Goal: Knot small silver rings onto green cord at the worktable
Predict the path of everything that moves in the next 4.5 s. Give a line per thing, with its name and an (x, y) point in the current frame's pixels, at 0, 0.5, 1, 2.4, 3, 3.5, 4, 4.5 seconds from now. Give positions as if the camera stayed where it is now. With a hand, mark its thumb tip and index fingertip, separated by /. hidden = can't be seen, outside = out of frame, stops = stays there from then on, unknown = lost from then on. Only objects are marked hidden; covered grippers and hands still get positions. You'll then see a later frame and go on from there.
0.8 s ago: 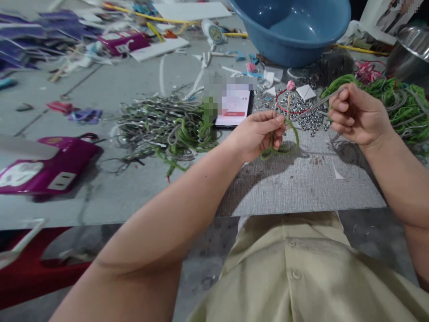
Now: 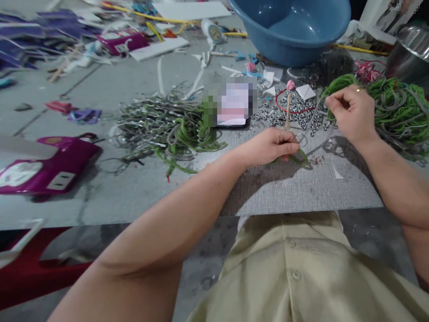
grey cord: (323, 109) (327, 102) (321, 109) (315, 114) (317, 120) (313, 127) stops
left hand: (300, 150)/(292, 157) (297, 148)/(293, 155) (301, 147)/(292, 153) (303, 153)/(290, 156) (299, 152)/(286, 156) (308, 146)/(298, 150) stops
right hand: (323, 95)/(333, 104) (321, 98)/(328, 108) (321, 97)/(328, 108) (319, 100)/(324, 116) (330, 96)/(340, 107) (323, 100)/(333, 114) (324, 101)/(330, 115) (326, 97)/(333, 111)

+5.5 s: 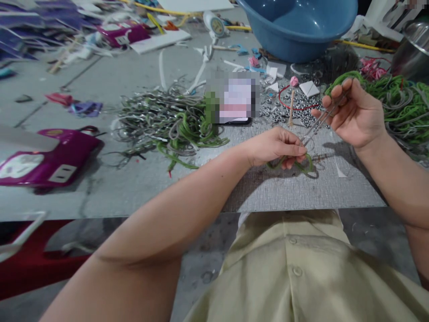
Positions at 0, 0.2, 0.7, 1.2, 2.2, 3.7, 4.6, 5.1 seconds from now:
green cord with metal ring: (303, 162) (303, 162) (295, 139) (293, 138) (281, 128) (307, 125) (308, 130) (310, 135)
grey cord: (322, 121) (320, 126) (337, 125) (298, 122) (290, 123) (297, 138) stops
left hand: (313, 157)/(301, 161) (312, 156)/(302, 162) (292, 123)/(288, 131) (296, 125)/(294, 138) (274, 96)/(268, 110) (309, 121)/(291, 134) (298, 133)/(291, 138) (298, 131)/(292, 137)
right hand: (345, 75)/(347, 86) (344, 72)/(340, 88) (335, 82)/(335, 87) (296, 130)/(283, 120) (291, 135)/(284, 123) (300, 128)/(298, 89) (304, 130)/(299, 126) (303, 133)/(293, 129)

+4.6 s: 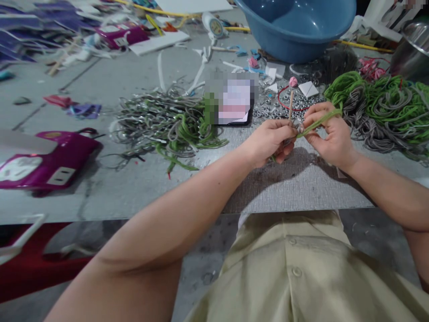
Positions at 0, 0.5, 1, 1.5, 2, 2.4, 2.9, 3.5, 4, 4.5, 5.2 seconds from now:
green cord with metal ring: (307, 131) (309, 136) (308, 131) (307, 128) (310, 131) (303, 127) (307, 135) (309, 130) (304, 128) (301, 126) (295, 135)
grey cord: (295, 138) (297, 136) (299, 137) (298, 135) (299, 136) (298, 135) (303, 140) (304, 138) (299, 138) (299, 135) (303, 128)
left hand: (297, 133)/(290, 139) (297, 132)/(292, 138) (300, 127)/(294, 137) (299, 125)/(292, 135) (302, 130)/(295, 137) (299, 127)/(293, 135) (303, 132)/(295, 138) (308, 131)/(297, 141) (309, 123)/(297, 134) (307, 117)/(301, 130) (298, 112)/(290, 125)
right hand: (304, 131)/(298, 127) (302, 134)/(292, 129) (305, 140)/(310, 147) (297, 138)/(300, 131) (304, 135)/(300, 134) (299, 131)/(300, 135) (302, 145)/(311, 149) (298, 145)/(309, 148) (293, 145)/(299, 146) (288, 139)/(298, 138) (303, 130)/(306, 129)

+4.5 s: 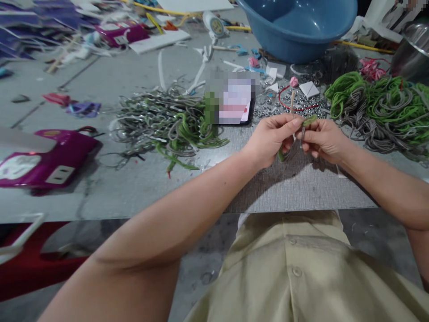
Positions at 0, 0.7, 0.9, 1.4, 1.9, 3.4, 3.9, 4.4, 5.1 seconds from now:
green cord with metal ring: (302, 126) (296, 135) (292, 136) (288, 134) (289, 134) (304, 136) (303, 139) (302, 138) (295, 134)
grey cord: (300, 135) (304, 128) (300, 126) (292, 133) (289, 140) (305, 131) (303, 137) (301, 139) (301, 148)
left hand: (308, 117)/(302, 130) (299, 112)/(290, 125) (293, 110)/(287, 122) (288, 96)/(275, 119) (287, 102)/(276, 120) (317, 135)/(293, 143) (304, 143)/(286, 146) (306, 156)/(290, 159) (305, 173)/(290, 175)
right hand: (289, 139)/(299, 138) (304, 130)/(306, 129) (301, 132)/(304, 132) (293, 152)/(301, 155) (293, 164)/(299, 168) (299, 118)/(309, 124) (299, 114)/(309, 123) (298, 116)/(310, 122) (298, 99)/(299, 101)

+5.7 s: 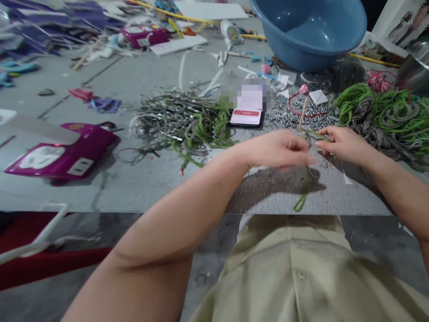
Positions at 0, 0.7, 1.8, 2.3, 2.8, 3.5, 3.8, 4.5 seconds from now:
green cord with metal ring: (307, 165) (297, 167) (279, 167) (279, 162) (278, 161) (276, 167) (277, 169) (277, 166)
grey cord: (311, 148) (300, 164) (293, 168) (291, 167) (289, 166) (300, 163) (314, 164) (316, 167)
left hand: (315, 166)/(295, 170) (293, 141)/(295, 143) (288, 152)/(292, 157) (286, 144)/(294, 149) (283, 144)/(290, 150) (290, 151)/(298, 155) (297, 160)/(279, 167) (293, 141)/(292, 143)
right hand: (313, 144)/(315, 140) (310, 146)/(298, 142) (305, 170)/(297, 175) (312, 152)/(298, 152) (308, 147)/(294, 144) (315, 159)/(308, 170) (319, 164)/(321, 175) (299, 154)/(293, 137)

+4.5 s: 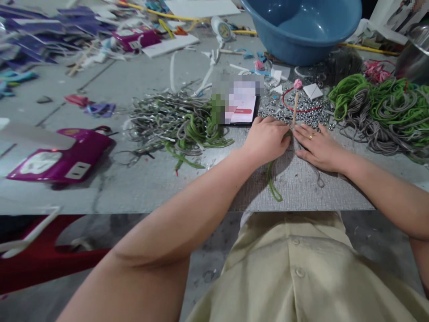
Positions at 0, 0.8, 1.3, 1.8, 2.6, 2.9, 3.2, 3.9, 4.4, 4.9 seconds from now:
green cord with metal ring: (272, 164) (278, 153) (278, 153) (278, 154) (275, 160) (275, 161) (275, 162) (275, 162) (275, 161) (293, 134)
right hand: (294, 150)/(288, 133) (316, 126)/(307, 128) (320, 125)/(316, 129) (321, 126)/(316, 129) (296, 141)/(295, 145) (297, 144)/(296, 148) (302, 140)/(301, 145) (296, 140)/(298, 143) (300, 136)/(298, 137) (332, 153)/(337, 154)

